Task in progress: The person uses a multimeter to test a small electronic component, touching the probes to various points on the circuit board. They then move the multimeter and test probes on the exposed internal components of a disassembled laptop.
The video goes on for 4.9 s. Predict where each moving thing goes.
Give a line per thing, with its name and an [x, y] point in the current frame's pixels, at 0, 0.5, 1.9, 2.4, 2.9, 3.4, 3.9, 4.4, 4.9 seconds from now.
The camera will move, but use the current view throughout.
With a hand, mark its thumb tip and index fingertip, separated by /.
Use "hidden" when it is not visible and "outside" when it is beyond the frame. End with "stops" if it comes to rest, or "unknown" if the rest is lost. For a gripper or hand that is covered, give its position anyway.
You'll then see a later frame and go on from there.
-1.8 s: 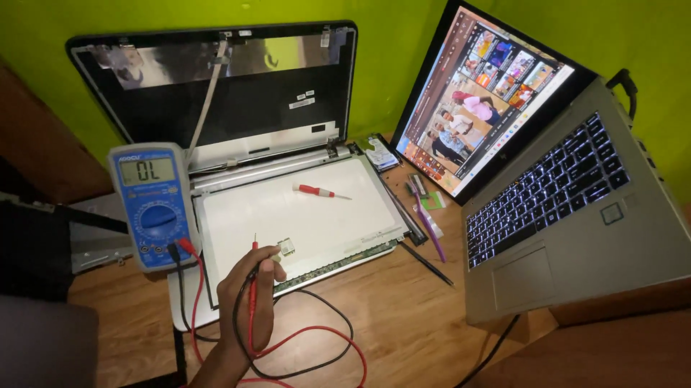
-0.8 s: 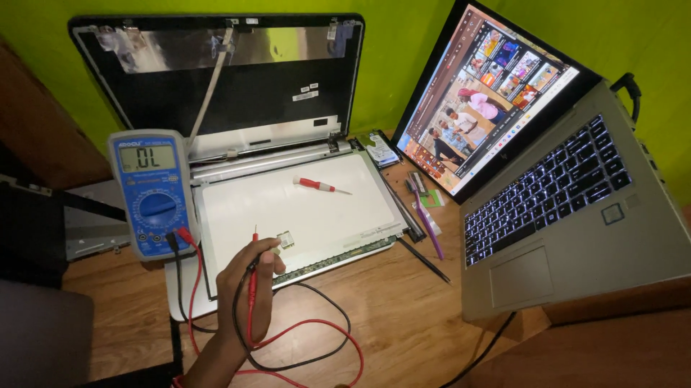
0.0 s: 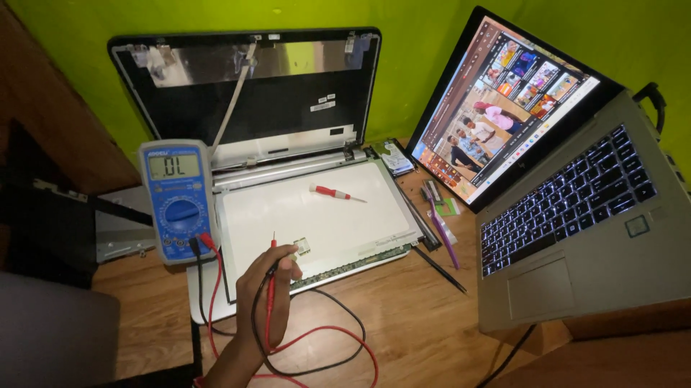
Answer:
red multimeter probe: [272, 274] [265, 290] [264, 274] [273, 286] [257, 295] [263, 295] stops
black multimeter probe: [273, 267] [268, 269] [322, 237] [279, 264] [271, 263] [278, 262] stops
left hand: [287, 258]/[301, 250] [277, 267]/[270, 230] [268, 269]/[263, 255] [279, 270]/[276, 240] [277, 271]/[278, 242] [280, 268]/[283, 241] [282, 270]/[286, 244] stops
right hand: [279, 360]/[259, 340] [295, 269]/[270, 244] [301, 236]/[295, 228] [284, 255]/[273, 228] [318, 246]/[304, 224] outside/[680, 202] [657, 252]/[627, 207] [652, 252]/[624, 212] [643, 251]/[624, 214]

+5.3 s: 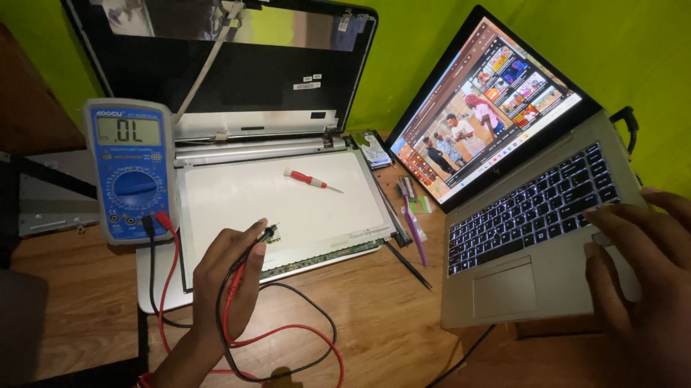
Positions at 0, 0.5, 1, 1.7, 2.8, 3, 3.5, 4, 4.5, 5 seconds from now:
red multimeter probe: [239, 274] [239, 275] [239, 276] [237, 274] [248, 254] [244, 257] [245, 255] stops
black multimeter probe: [256, 242] [257, 243] [257, 242] [257, 241] [295, 226] [324, 200] [329, 203] [300, 211] stops
left hand: [262, 248]/[265, 221] [262, 249]/[265, 222] [263, 248]/[266, 221] [262, 247]/[265, 221] [262, 246]/[253, 232] [255, 246]/[251, 232] [256, 246]/[253, 232] [260, 246]/[257, 231] stops
right hand: [600, 244]/[593, 210] [597, 244]/[593, 212] [600, 242]/[592, 213] [579, 261]/[582, 234] [291, 215]/[282, 211] [317, 203]/[311, 196] [313, 200]/[313, 196] [291, 208]/[284, 206] stops

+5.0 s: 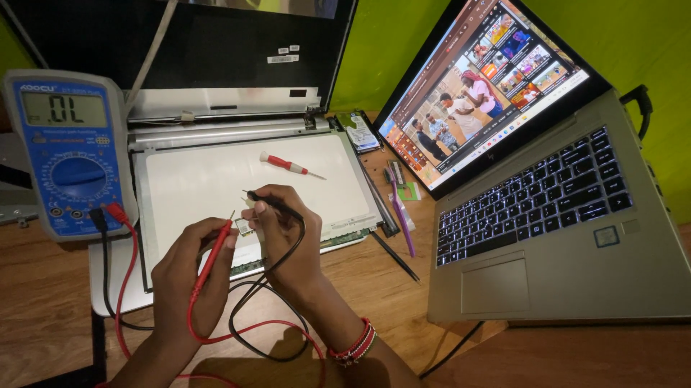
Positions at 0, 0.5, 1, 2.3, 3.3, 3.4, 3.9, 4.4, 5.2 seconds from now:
red multimeter probe: [217, 249] [205, 249] [208, 249] [229, 263] stops
black multimeter probe: [272, 202] [285, 198] [286, 199] [288, 218] stops
left hand: [231, 241]/[228, 223] [219, 236]/[213, 222] [221, 236]/[222, 222] [252, 249]/[254, 242] stops
right hand: [259, 200]/[254, 198] [275, 195]/[271, 186] [272, 199]/[270, 195] [271, 225]/[273, 225] [273, 224]/[274, 223] stops

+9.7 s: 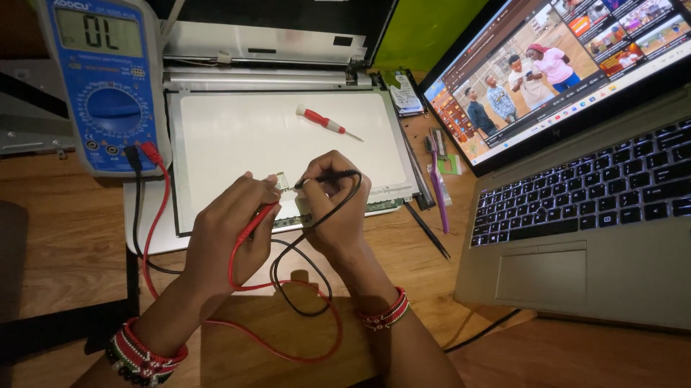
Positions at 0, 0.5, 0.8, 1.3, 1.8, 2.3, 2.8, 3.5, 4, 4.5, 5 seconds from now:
red multimeter probe: [256, 221] [256, 221] [253, 220] [262, 211] [234, 212] [238, 210] [232, 205] [212, 209] [236, 205] [238, 212] [238, 212]
black multimeter probe: [327, 178] [327, 178] [324, 177] [330, 200] [313, 168] [316, 169] [305, 168] [306, 191] [342, 184] [421, 161] [333, 176]
small wireless circuit card: [281, 181] [281, 181] [281, 181] [281, 181] [278, 181] [283, 184] [270, 181] [291, 157] [323, 148] [379, 153] [418, 157]
left hand: [283, 208]/[281, 205] [284, 208]/[282, 204] [282, 206]/[280, 203] [279, 203]/[281, 190] [246, 192]/[259, 168] [251, 193]/[264, 180] [261, 195]/[260, 177] [256, 190]/[249, 170] [259, 198]/[261, 183] [263, 204]/[268, 191] [268, 205]/[270, 182]
right hand: [310, 182]/[309, 183] [310, 184]/[309, 184] [308, 183]/[307, 184] [316, 157]/[300, 154] [266, 197]/[277, 171] [275, 191]/[284, 172] [279, 193]/[280, 181] [319, 169]/[311, 174] [326, 156]/[332, 148] [417, 145]/[434, 138] [325, 158]/[309, 150]

